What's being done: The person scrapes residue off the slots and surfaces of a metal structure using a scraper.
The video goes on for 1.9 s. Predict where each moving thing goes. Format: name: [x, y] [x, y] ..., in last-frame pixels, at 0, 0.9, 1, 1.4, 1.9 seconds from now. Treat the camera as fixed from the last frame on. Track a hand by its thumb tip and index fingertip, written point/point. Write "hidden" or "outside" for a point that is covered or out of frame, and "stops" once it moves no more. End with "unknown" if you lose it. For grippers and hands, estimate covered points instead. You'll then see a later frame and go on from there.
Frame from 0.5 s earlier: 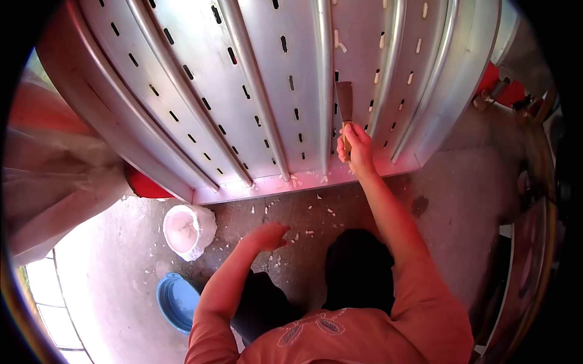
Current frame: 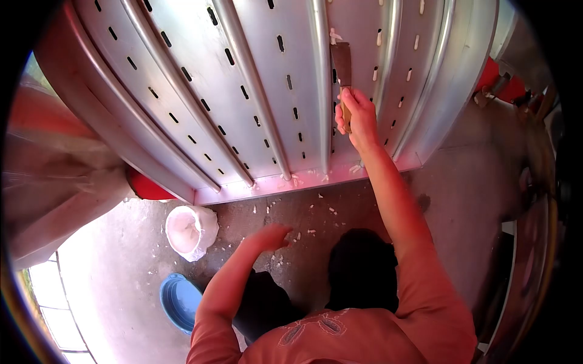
metal scraper with wooden handle: [344, 85] [349, 70] [350, 71] [357, 38] [347, 46]
right hand: [346, 96]/[341, 104] [348, 77]/[343, 85] [352, 77]/[344, 85] [358, 54]/[344, 60] [349, 55]/[338, 58]

